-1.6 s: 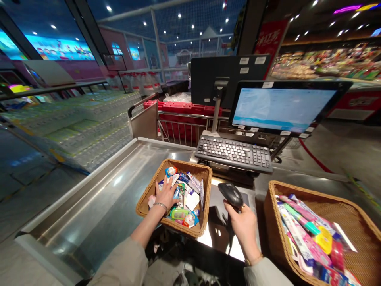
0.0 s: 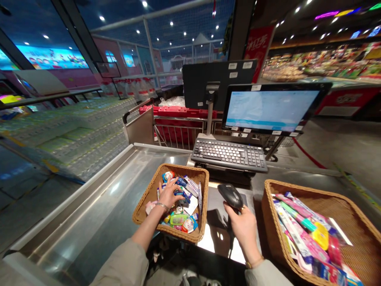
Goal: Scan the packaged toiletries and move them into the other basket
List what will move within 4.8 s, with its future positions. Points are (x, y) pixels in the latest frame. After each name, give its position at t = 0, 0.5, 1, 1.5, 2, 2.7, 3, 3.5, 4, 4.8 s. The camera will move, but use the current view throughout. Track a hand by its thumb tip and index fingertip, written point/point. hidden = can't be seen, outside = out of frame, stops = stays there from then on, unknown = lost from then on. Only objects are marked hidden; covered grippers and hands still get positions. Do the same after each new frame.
black handheld barcode scanner: (230, 196) (231, 195) (231, 195) (230, 195) (230, 196) (234, 196) (236, 197) (239, 200) (242, 203) (246, 205)
shiny blue toiletry packet: (182, 199) (180, 203) (180, 203) (180, 203) (178, 202) (188, 190) (194, 187) (208, 184) (221, 183) (229, 183)
left hand: (183, 196)/(180, 192) (180, 191)/(175, 193) (174, 202)/(177, 197) (174, 215)/(177, 202) (173, 209)/(177, 203) (182, 195)/(182, 191) (186, 192)/(188, 186) (197, 187)/(199, 180) (209, 186)/(211, 178) (215, 184)/(218, 178)
right hand: (226, 203)/(229, 204) (227, 203)/(230, 204) (227, 201)/(230, 203) (226, 202)/(229, 203) (226, 203)/(228, 203) (230, 203)/(233, 204) (233, 204)/(236, 204) (238, 209)/(239, 205) (242, 215)/(241, 208) (246, 217)/(244, 212)

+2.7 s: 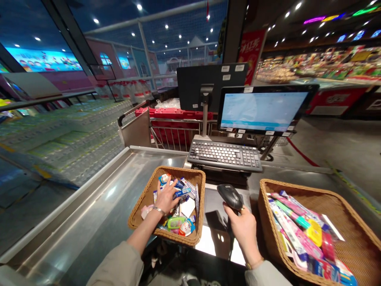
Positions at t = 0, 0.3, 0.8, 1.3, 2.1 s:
black handheld barcode scanner: (230, 197) (232, 198) (235, 200) (237, 203) (241, 205)
shiny blue toiletry packet: (183, 192) (190, 190) (203, 186) (216, 185) (223, 185)
left hand: (178, 198)/(179, 194) (183, 194)/(185, 188) (193, 189)/(196, 182) (205, 187)/(207, 180) (211, 186)/(214, 179)
right hand: (226, 204)/(229, 205) (229, 206)/(232, 205) (233, 210)/(235, 206) (238, 216)/(237, 209) (241, 218)/(239, 213)

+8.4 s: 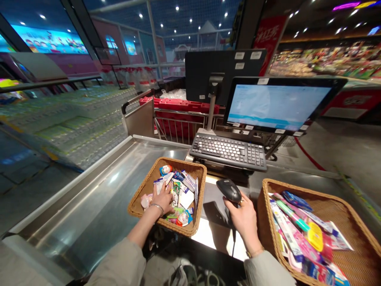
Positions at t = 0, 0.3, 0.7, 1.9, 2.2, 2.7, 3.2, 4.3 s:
black handheld barcode scanner: (229, 191) (229, 191) (229, 192) (231, 192) (232, 193) (233, 195) (235, 196) (237, 201)
lime green flat case: (176, 212) (176, 212) (176, 212) (185, 183) (187, 182) (194, 180) (202, 178) (216, 178)
left hand: (174, 211)/(172, 203) (173, 216)/(171, 208) (172, 219)/(174, 208) (183, 184)/(184, 182) (184, 184)/(185, 182) (190, 181)/(190, 178) (198, 179)/(198, 176) (209, 180)/(209, 176)
right hand: (225, 199)/(228, 196) (226, 200)/(228, 197) (227, 199)/(229, 198) (228, 200)/(230, 199) (229, 202)/(231, 200) (231, 205)/(232, 200) (234, 207)/(234, 201) (238, 214)/(235, 208)

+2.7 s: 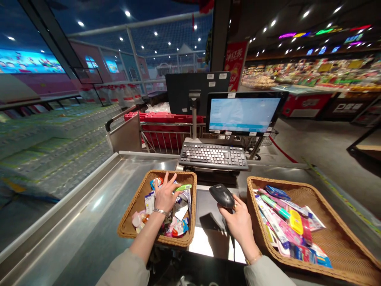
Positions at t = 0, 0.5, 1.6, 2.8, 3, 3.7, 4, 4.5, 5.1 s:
black handheld barcode scanner: (221, 196) (223, 197) (225, 201) (231, 200) (236, 200) (257, 201) (268, 203) (287, 210) (319, 223)
lime green flat case: (184, 188) (191, 184) (202, 183) (207, 183) (210, 182) (227, 182) (234, 183) (247, 187) (267, 198)
left hand: (181, 190)/(181, 187) (188, 187)/(189, 184) (199, 186)/(199, 182) (203, 185)/(203, 181) (207, 185)/(206, 181) (222, 184)/(223, 180) (230, 185)/(231, 181) (244, 188)/(245, 184) (263, 197)/(267, 194)
right hand: (221, 206)/(222, 202) (223, 207)/(223, 202) (228, 214)/(225, 208) (232, 212)/(230, 205) (237, 211)/(235, 205) (258, 214)/(255, 207) (267, 215)/(266, 209) (285, 220)/(284, 213) (312, 231)/(312, 227)

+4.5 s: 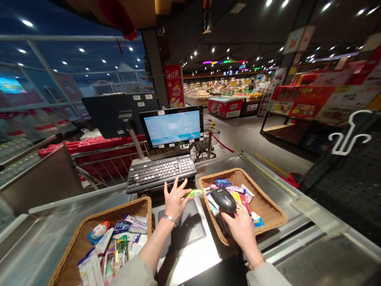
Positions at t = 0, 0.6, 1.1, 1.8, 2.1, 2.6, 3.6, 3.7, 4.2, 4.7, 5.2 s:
black handheld barcode scanner: (223, 200) (242, 200) (249, 201) (235, 198) (215, 197) (187, 204) (161, 221) (160, 221) (161, 219) stops
lime green flat case: (194, 193) (212, 196) (223, 201) (224, 207) stops
left hand: (191, 195)/(192, 192) (208, 196)/(210, 193) (219, 201)/(222, 197) (207, 199)/(210, 190) (187, 204)/(189, 194) (156, 220)/(157, 208) (108, 247)/(105, 236) (107, 247)/(101, 239) (103, 242)/(95, 236) (98, 237)/(98, 227) (99, 237)/(98, 231)
right hand: (223, 211)/(223, 204) (239, 209)/(241, 205) (247, 210)/(249, 204) (233, 206)/(235, 201) (213, 206)/(215, 201) (187, 214)/(189, 210) (160, 233)/(162, 226) (160, 233)/(162, 226) (159, 230)/(162, 224) stops

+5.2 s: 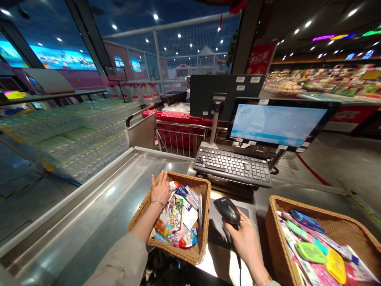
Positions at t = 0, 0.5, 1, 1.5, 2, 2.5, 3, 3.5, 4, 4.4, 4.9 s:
black handheld barcode scanner: (227, 211) (227, 212) (228, 213) (232, 214) (232, 213) (233, 215) (240, 217) (242, 217) (238, 219) (240, 219) (237, 218)
rounded white, red and blue pack: (173, 186) (181, 196) (180, 200) (182, 201) (185, 206) (193, 213) (196, 213) (193, 215) (192, 224) (193, 224) (192, 206)
left hand: (171, 188)/(170, 183) (178, 200)/(180, 192) (181, 202)/(177, 190) (184, 203)/(179, 196) (189, 212)/(185, 201) (189, 218)/(193, 197) (200, 216)/(200, 203) (191, 224)/(186, 219) (197, 219)/(188, 218) (193, 234)/(190, 222) (194, 215)/(192, 205)
right hand: (226, 220)/(226, 215) (226, 222)/(226, 218) (227, 223)/(228, 218) (231, 225)/(232, 219) (231, 224)/(231, 218) (233, 226)/(233, 220) (240, 228)/(241, 223) (241, 230)/(242, 224) (237, 232)/(237, 227) (239, 233)/(240, 227) (238, 233)/(237, 225)

